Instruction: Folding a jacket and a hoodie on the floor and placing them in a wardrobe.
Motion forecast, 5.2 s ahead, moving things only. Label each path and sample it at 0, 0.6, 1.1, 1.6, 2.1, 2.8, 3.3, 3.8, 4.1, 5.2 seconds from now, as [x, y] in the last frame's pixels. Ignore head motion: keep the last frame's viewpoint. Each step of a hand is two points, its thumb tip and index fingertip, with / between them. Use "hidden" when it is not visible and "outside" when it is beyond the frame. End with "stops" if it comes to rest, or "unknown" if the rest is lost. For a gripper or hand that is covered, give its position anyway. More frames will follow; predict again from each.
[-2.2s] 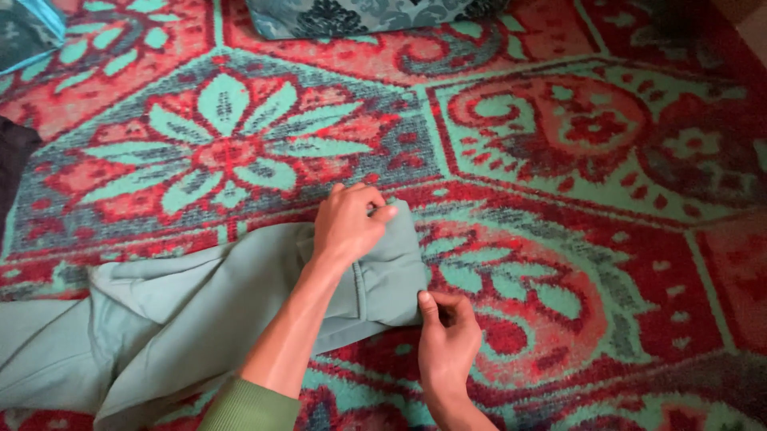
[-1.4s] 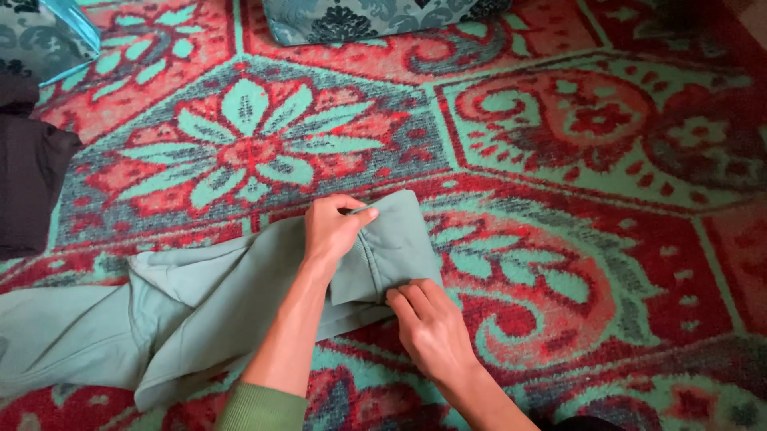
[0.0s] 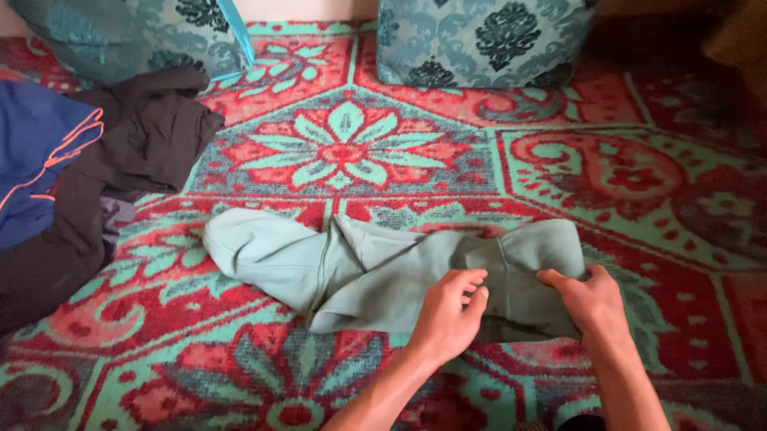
sage green hoodie: [401, 275] [341, 266] [336, 269] [351, 274] [279, 278] [350, 259] [366, 251] [359, 264] [361, 247] [361, 257]
left hand: [482, 288]/[487, 273] [343, 262]/[322, 242] [349, 261]/[347, 230] [343, 256]/[338, 239] [214, 247]/[267, 270] [290, 262]/[304, 271] [368, 262]/[369, 271] [357, 353]/[343, 386] [340, 230]/[348, 235] [331, 228]/[315, 230]
right hand: [537, 270]/[566, 271] [377, 275]/[380, 243] [347, 269]/[341, 241] [426, 254]/[446, 241] [322, 314]/[327, 289] [373, 347]/[342, 314] [381, 275]/[373, 271] [386, 359]/[391, 361] [364, 264]/[358, 249] [377, 253]/[394, 238]

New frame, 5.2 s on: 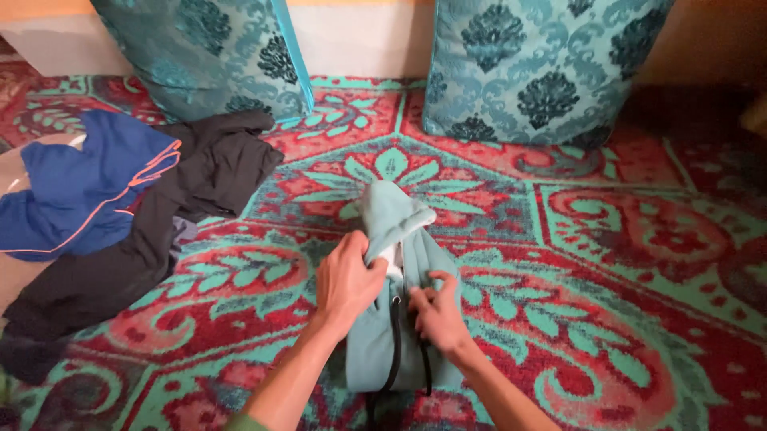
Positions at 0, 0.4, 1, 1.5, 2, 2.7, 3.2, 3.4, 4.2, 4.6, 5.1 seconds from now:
sage green hoodie: [399, 293] [402, 289] [409, 300] [411, 309] [414, 317] [396, 314] [401, 318] [396, 310] [395, 313] stops
left hand: [375, 262]/[360, 263] [363, 274]/[352, 272] [357, 341]/[355, 293] [357, 338]/[357, 301] [375, 310]/[378, 292] [326, 277]/[346, 286] [357, 345]/[362, 341] [331, 324]/[333, 312] [332, 329]/[343, 319] [324, 320]/[329, 303] [375, 349]/[366, 342]
right hand: [414, 290]/[430, 278] [411, 212]/[419, 203] [471, 330]/[454, 294] [465, 338]/[467, 323] [489, 281]/[452, 296] [459, 278]/[445, 273] [454, 323]/[451, 332] [457, 335]/[465, 325] [442, 332]/[442, 342] [432, 337]/[437, 336] [417, 349]/[425, 323]

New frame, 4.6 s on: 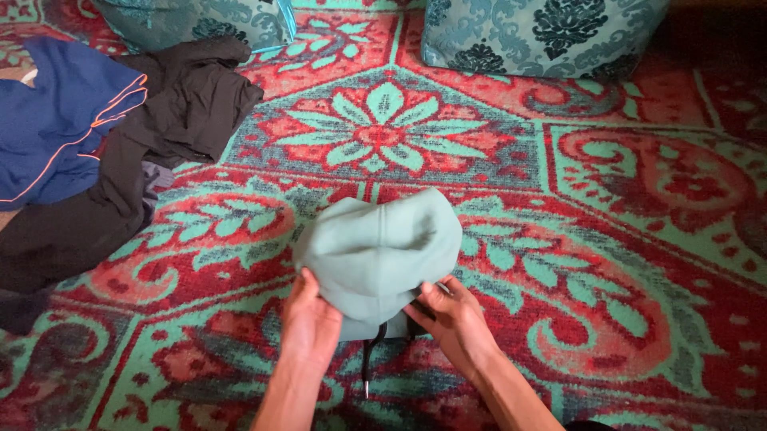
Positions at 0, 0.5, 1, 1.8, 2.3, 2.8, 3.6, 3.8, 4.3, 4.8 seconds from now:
sage green hoodie: [379, 263] [380, 261] [383, 262] [389, 264] [387, 268] [386, 267] [384, 272] [385, 265] [388, 271] [294, 242]
left hand: [309, 268]/[315, 251] [363, 298]/[354, 291] [297, 275]/[316, 267] [312, 283]/[340, 268] [374, 319]/[365, 296] [357, 310]/[357, 294] [323, 273]/[317, 269] [318, 260]/[305, 234] [354, 268]/[357, 269] [253, 267]/[254, 245]
right hand: [425, 286]/[430, 284] [408, 298]/[418, 271] [458, 264]/[445, 259] [468, 261]/[431, 248] [401, 318]/[405, 300] [411, 304]/[412, 297] [446, 260]/[446, 259] [463, 253]/[479, 229] [438, 262]/[448, 237] [378, 261]/[379, 227]

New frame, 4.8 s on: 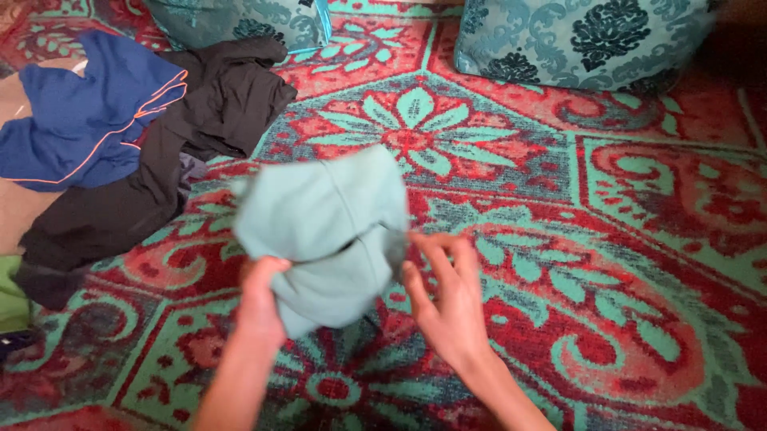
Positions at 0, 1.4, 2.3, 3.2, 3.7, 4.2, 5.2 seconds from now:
sage green hoodie: [326, 239] [399, 273] [382, 242] hidden hidden hidden hidden
left hand: [286, 261]/[287, 240] [373, 250]/[369, 224] [340, 243]/[347, 253] unknown
right hand: [411, 263]/[414, 229] [423, 243]/[436, 213] [418, 232]/[427, 241] unknown

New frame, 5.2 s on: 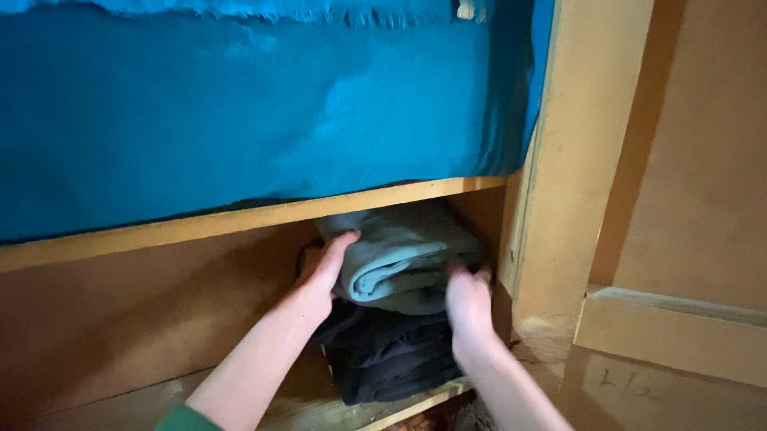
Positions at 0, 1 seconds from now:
sage green hoodie: [401, 257] [402, 295]
left hand: [362, 226]/[333, 246] [386, 247]/[386, 262]
right hand: [454, 265]/[478, 264] [380, 257]/[383, 245]

